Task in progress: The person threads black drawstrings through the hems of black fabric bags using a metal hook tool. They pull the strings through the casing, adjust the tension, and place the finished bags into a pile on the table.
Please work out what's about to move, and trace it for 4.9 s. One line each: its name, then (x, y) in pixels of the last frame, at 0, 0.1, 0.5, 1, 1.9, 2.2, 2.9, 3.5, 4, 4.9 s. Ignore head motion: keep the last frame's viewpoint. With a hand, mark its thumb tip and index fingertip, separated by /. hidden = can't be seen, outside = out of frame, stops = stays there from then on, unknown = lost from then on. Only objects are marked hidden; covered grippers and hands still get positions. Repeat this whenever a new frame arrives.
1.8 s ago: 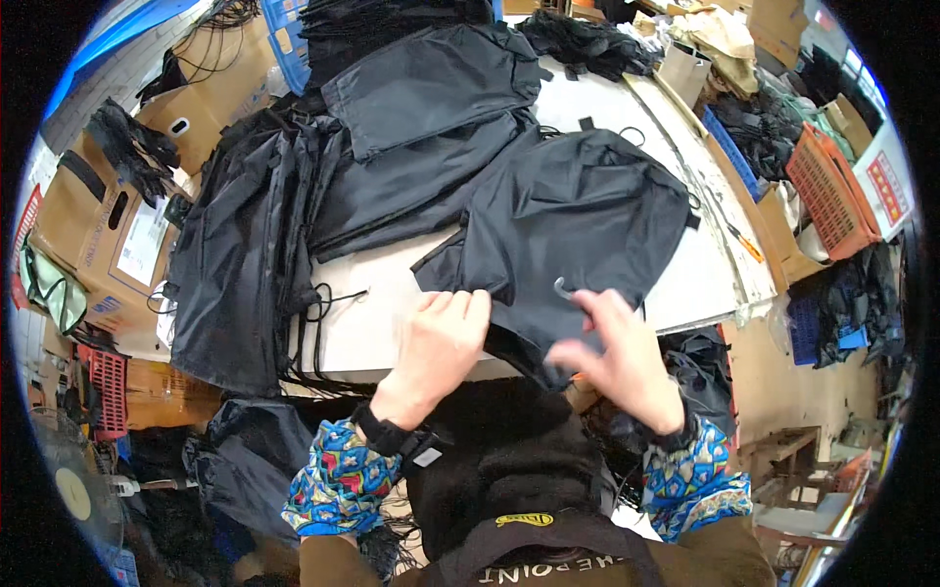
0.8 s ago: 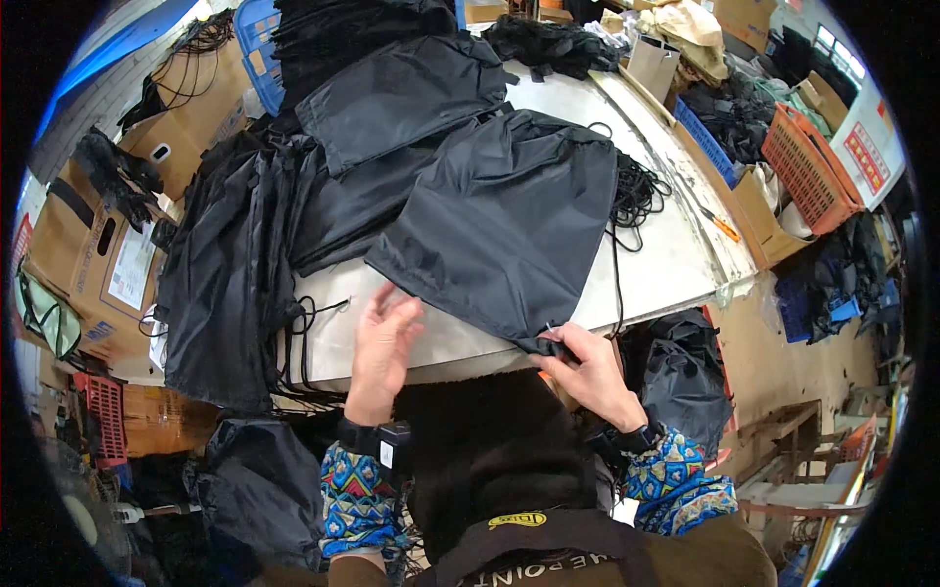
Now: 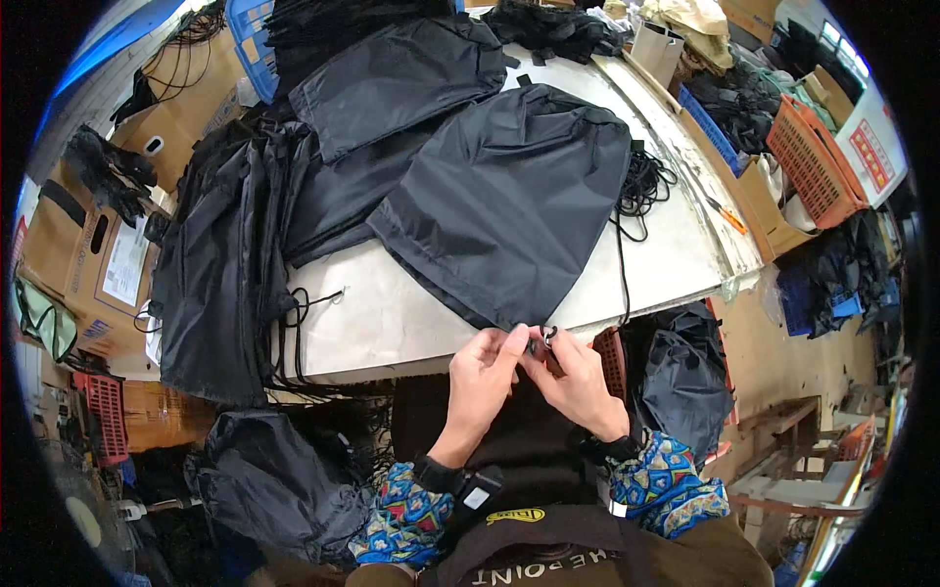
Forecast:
black fabric bag: (507, 205) (504, 206) (507, 214) (511, 214) (509, 218) (479, 202) (495, 225) (490, 194) (517, 206) (481, 219)
metal hook tool: (549, 335) (557, 333) (544, 336) (556, 327) (510, 344) (494, 349) (605, 368) (333, 165) (669, 329) (567, 334)
black drawstring: (540, 346) (560, 353) (558, 346) (555, 339) (515, 349) (502, 352) hidden hidden (749, 321) (578, 330)
left hand: (518, 331)/(521, 348) (510, 332)/(513, 344) (512, 344)/(513, 338) (514, 347)/(523, 352) (512, 347)/(518, 349) (444, 320)/(451, 328) (505, 321)/(516, 348) (548, 325)/(540, 341) (440, 340)/(442, 342) (529, 326)/(535, 341)
right hand: (520, 357)/(532, 330) (530, 359)/(543, 333) (535, 355)/(538, 349) (544, 343)/(542, 334) (534, 363)/(531, 355) (555, 388)/(544, 348) (628, 375)/(626, 376) (565, 350)/(567, 352) (801, 304)/(796, 295) (561, 346)/(562, 332)

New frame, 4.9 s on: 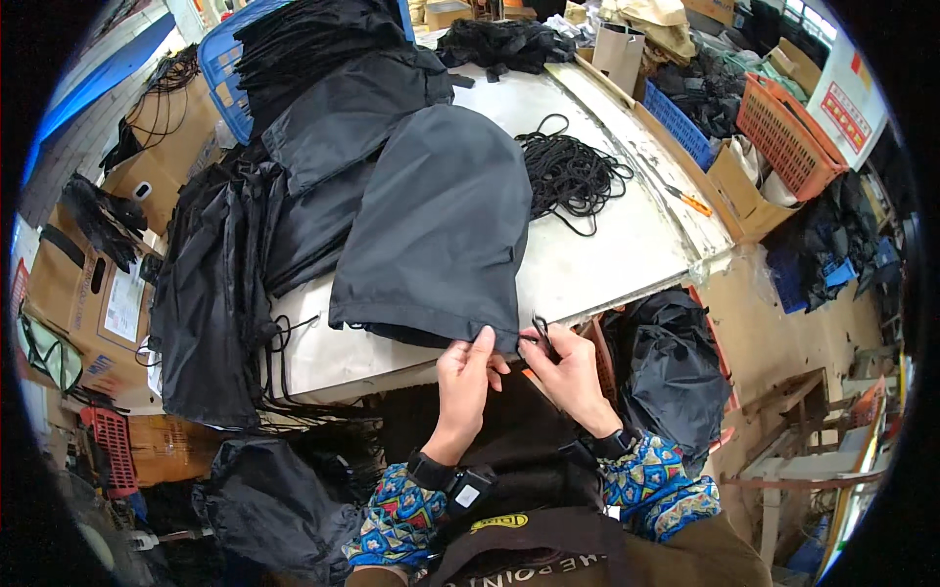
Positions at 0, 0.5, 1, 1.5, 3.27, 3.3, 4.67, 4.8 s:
black fabric bag: (438, 235) (441, 239) (436, 234) (430, 227) (408, 234) (409, 233) (417, 218) (417, 218)
metal hook tool: (532, 336) (541, 351) (525, 348) (521, 363) (324, 232) (323, 230) (476, 320) (504, 336)
black drawstring: (542, 332) (547, 358) (554, 345) (518, 335) (534, 354) (536, 351) (651, 250) (504, 328)
left hand: (490, 330)/(500, 345) (514, 356)/(500, 353) (489, 344)/(501, 350) (477, 331)/(481, 346) (449, 308)/(456, 315) (455, 309)/(462, 315) (435, 330)/(394, 298) (530, 332)/(508, 289)
right hand: (527, 348)/(527, 335) (525, 360)/(525, 346) (526, 358)/(530, 339) (543, 380)/(541, 366) (547, 373)/(549, 374) (552, 373)/(556, 376) (684, 264)/(668, 230) (598, 322)/(557, 292)

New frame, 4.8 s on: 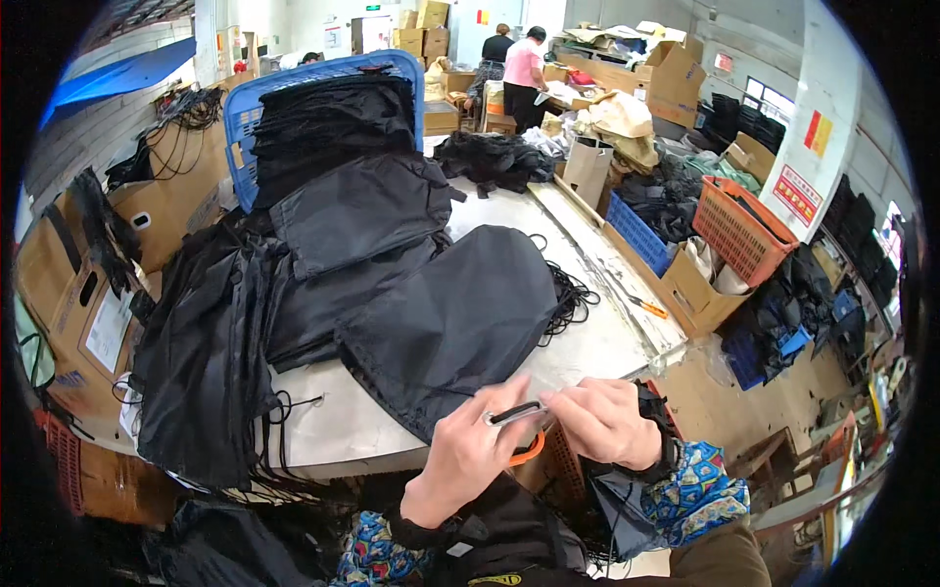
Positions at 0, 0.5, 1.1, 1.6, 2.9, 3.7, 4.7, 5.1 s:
black fabric bag: (452, 326) (452, 326) (384, 319) (381, 327) (381, 327) (381, 327) (383, 328) (395, 341)
metal hook tool: (514, 417) (457, 415) (413, 412) (497, 365) (480, 473) (471, 482) (440, 438) (428, 421)
black drawstring: hidden hidden hidden (508, 352) (512, 403) (508, 407) (512, 376) (522, 388)
left hand: (534, 414)/(520, 381) (316, 414)/(293, 367) (323, 406)/(317, 376) (483, 418)/(484, 410) (462, 478)/(467, 472) (430, 463)/(445, 467) (442, 412)/(445, 428) (421, 428)/(426, 442)
right hand: (583, 404)/(558, 382) (595, 362)/(600, 344) (447, 428)/(452, 413) (503, 403)/(503, 402) (519, 489)/(499, 474) (512, 497)/(495, 479) (535, 409)/(539, 397) (455, 444)/(461, 434)

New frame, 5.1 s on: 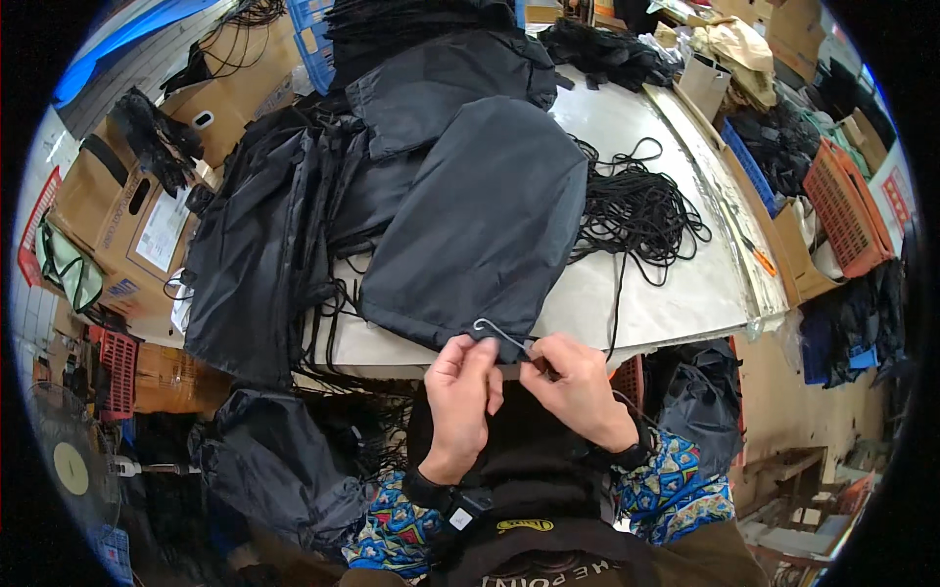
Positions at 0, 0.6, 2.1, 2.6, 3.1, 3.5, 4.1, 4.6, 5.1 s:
black fabric bag: (477, 232) (477, 237) (532, 205) (593, 229) (577, 263) (561, 246) (561, 239) (559, 243) (536, 228)
metal hook tool: (499, 333) (547, 378) (381, 198) (745, 331) (646, 343) (547, 272) (569, 262) (569, 387) (541, 367)
black drawstring: (615, 316) (616, 322) (619, 303) (753, 332) (645, 332) (551, 328) (589, 369) (565, 394) (552, 373)
left hand: (489, 341)/(491, 360) (491, 336)/(497, 350) (554, 318)/(556, 298) (499, 334)/(498, 328) (543, 329)/(532, 295) (496, 441)/(492, 434) (541, 379)/(541, 397) (543, 355)/(536, 376) (483, 332)/(483, 353)
right hand: (524, 366)/(534, 356) (564, 391)/(570, 390) (584, 354)/(583, 347) (837, 333)/(824, 320) (675, 337)/(662, 335) (559, 290)/(560, 302) (575, 284)/(570, 292) (583, 405)/(588, 396) (601, 406)/(597, 386)

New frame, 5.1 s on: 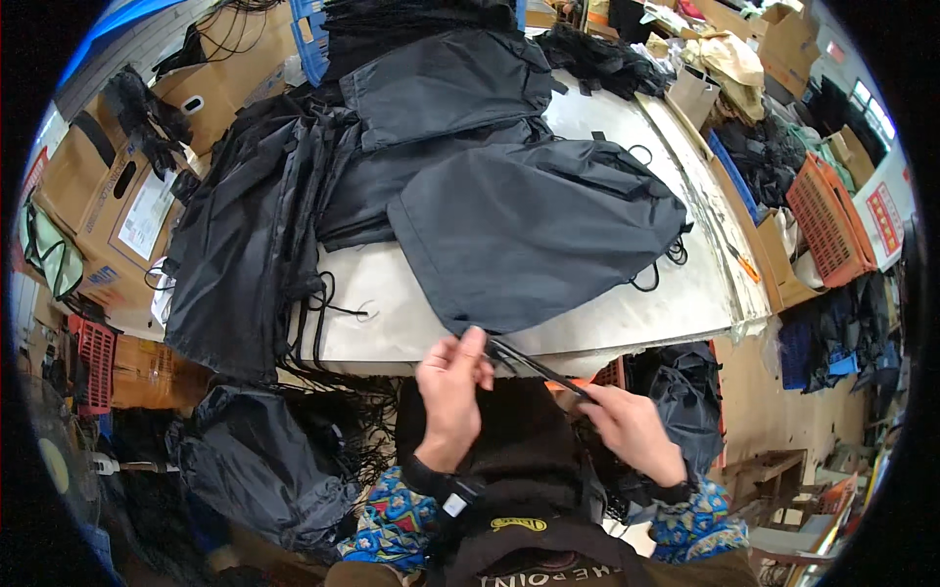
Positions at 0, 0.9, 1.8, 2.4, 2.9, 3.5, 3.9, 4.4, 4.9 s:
black fabric bag: (529, 227) (586, 260) (521, 394) (585, 335) (240, 246) (230, 235) (223, 214) (255, 261) (231, 264)
metal hook tool: (532, 365) (437, 221) (805, 236) hidden hidden hidden hidden hidden hidden
black drawstring: (543, 371) (555, 400) hidden hidden hidden hidden hidden hidden hidden
black drawstring: hidden hidden (753, 244) (750, 266) hidden hidden hidden hidden hidden
left hand: (476, 329)/(475, 351) (543, 358)/(533, 377) (425, 331)/(392, 310) (553, 276)/(540, 278) (169, 357)/(168, 361) (301, 218)/(302, 194) (304, 167)/(300, 147) (259, 223)/(261, 204) (263, 418)/(273, 418)
right hand: (591, 404)/(587, 385) (575, 394)/(572, 402) (887, 212)/(873, 182) (830, 269)/(831, 240) (775, 304)/(778, 291) (724, 305)/(720, 294) (694, 306)/(695, 296) (684, 295)/(684, 286) (679, 298)/(678, 287)

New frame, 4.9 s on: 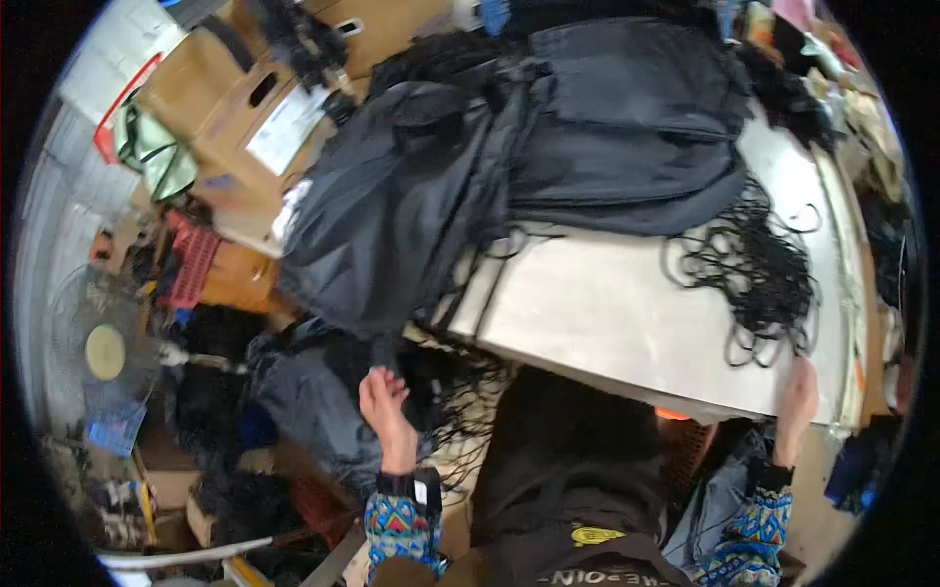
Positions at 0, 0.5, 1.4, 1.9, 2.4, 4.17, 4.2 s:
metal hook tool: hidden hidden hidden (792, 328) (842, 344) (700, 414) (693, 414)
black drawstring: hidden (725, 365) (698, 409) (696, 364) (662, 374) (598, 385) (598, 386)
left hand: (373, 372)/(383, 373) (699, 384)/(706, 365) (657, 383)/(653, 398) (576, 382)/(596, 371) (332, 363)/(334, 362) (580, 391)/(585, 379) (582, 394)/(583, 381)
right hand: (800, 369)/(801, 358) (729, 379)/(732, 374) (726, 398)/(719, 409) (794, 342)/(786, 360) (846, 349)/(837, 358) (671, 455)/(656, 456) (672, 452)/(656, 450)

